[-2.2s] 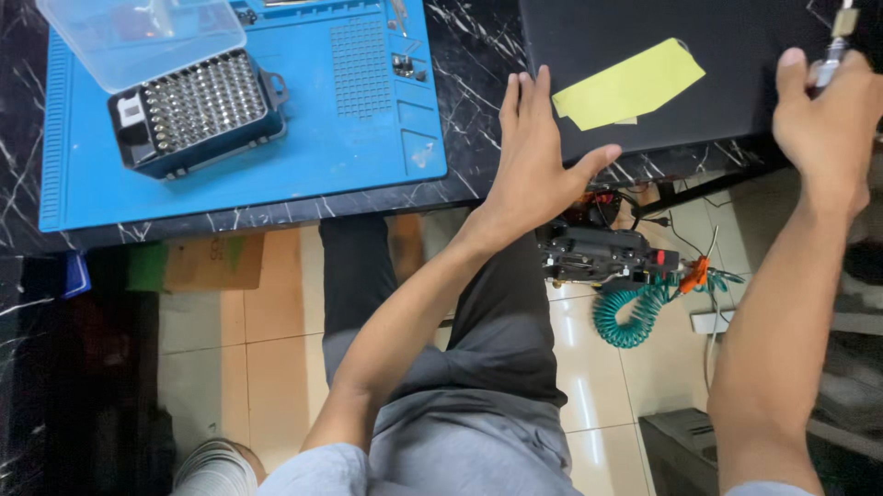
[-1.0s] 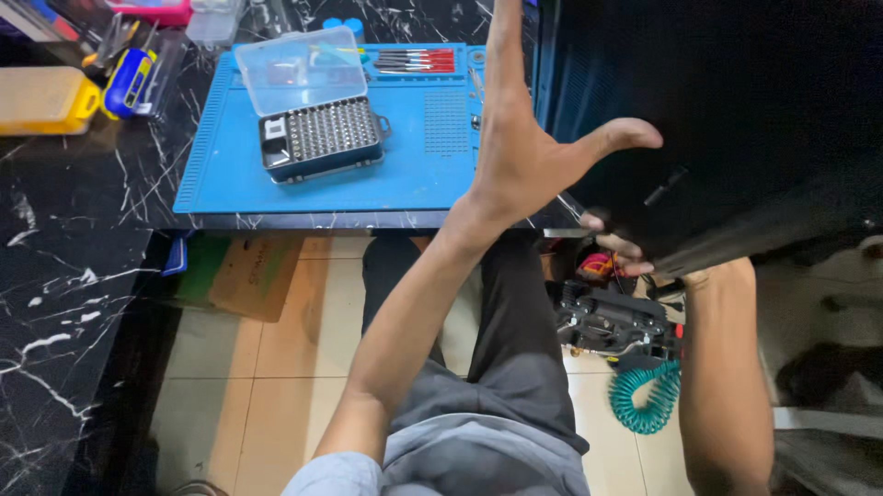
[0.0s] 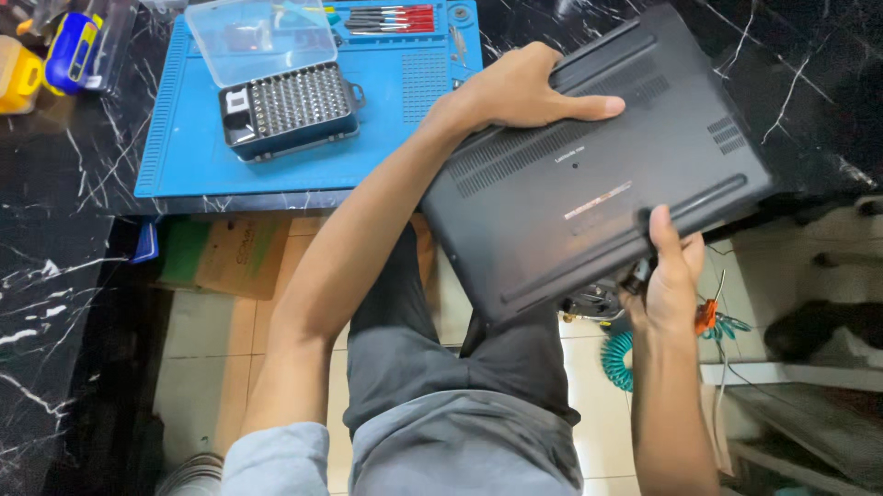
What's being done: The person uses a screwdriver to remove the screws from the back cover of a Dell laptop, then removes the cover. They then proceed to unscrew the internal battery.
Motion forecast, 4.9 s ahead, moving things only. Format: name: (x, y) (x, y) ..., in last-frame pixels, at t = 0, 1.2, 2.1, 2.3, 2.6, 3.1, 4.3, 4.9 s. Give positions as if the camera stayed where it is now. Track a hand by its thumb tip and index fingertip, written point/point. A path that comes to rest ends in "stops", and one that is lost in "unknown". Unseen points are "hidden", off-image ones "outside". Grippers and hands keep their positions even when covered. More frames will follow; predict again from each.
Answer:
black Dell laptop: (593, 165) (642, 135) (638, 131) (636, 132) (634, 128) (636, 121) stops
black and silver precision screwdriver: (640, 273) (685, 223) (801, 195) (802, 186) (800, 182) (787, 158) (591, 128) (562, 139)
left hand: (617, 112)/(534, 76) (565, 189)/(497, 110) (564, 186)/(508, 121) (573, 207)/(511, 119) (573, 202)/(512, 118) (579, 200)/(514, 115) (571, 193)/(532, 125) (561, 193)/(528, 134)
right hand: (657, 211)/(665, 227) (698, 165)/(703, 187) (700, 193)/(780, 158) (694, 185)/(777, 156) (693, 179)/(777, 155) (746, 156)/(776, 150) (580, 136)/(618, 107) (549, 162)/(541, 121)

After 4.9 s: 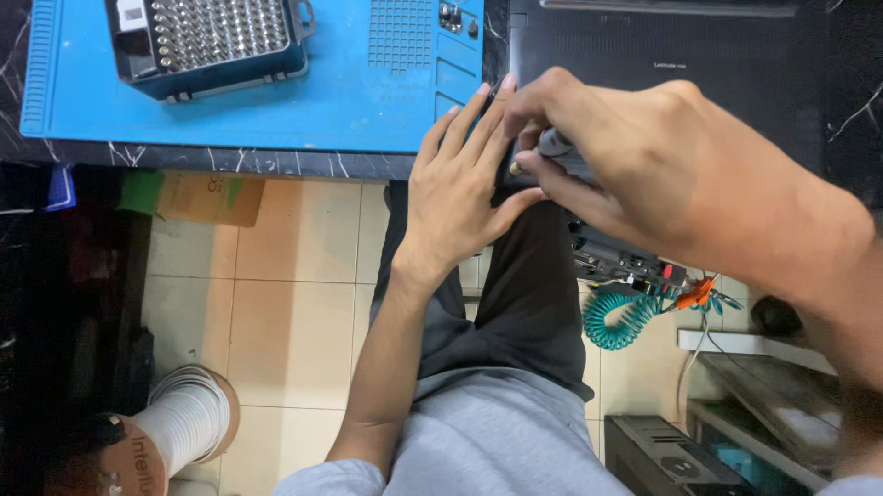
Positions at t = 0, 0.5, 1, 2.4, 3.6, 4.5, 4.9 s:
black and silver precision screwdriver: (549, 146) (546, 137) hidden hidden hidden hidden (576, 54)
left hand: (551, 188)/(519, 105) (553, 190)/(517, 99) (526, 179)/(510, 104) (511, 183)/(507, 156) (517, 187)/(502, 164) (531, 189)/(509, 100) (555, 190)/(508, 95)
right hand: (527, 174)/(522, 115) (532, 168)/(528, 116) (515, 182)/(532, 155) (532, 172)/(522, 138) (529, 205)/(508, 137) (530, 172)/(505, 104) (578, 49)/(596, 1)

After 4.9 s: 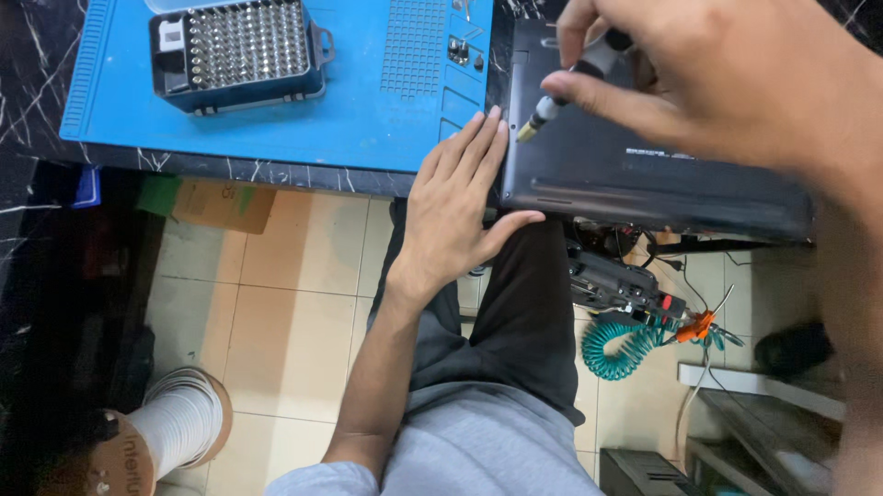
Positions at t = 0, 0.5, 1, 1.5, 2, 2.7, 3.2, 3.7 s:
black and silver precision screwdriver: (563, 91) (566, 74) (532, 82) (545, 81) (545, 75) (537, 73) stops
left hand: (546, 213)/(505, 123) (547, 213)/(507, 123) (547, 213)/(507, 125) (549, 214)/(508, 126) (547, 213)/(506, 126) (566, 183)/(499, 56) (555, 169)/(499, 62) (551, 169)/(503, 71)
right hand: (565, 87)/(582, 46) (568, 71)/(580, 43) (518, 59)/(518, 39) (547, 77)/(527, 36) (526, 52)/(537, 30) (551, 74)/(535, 41) (535, 67)/(528, 40) (530, 45)/(539, 15)

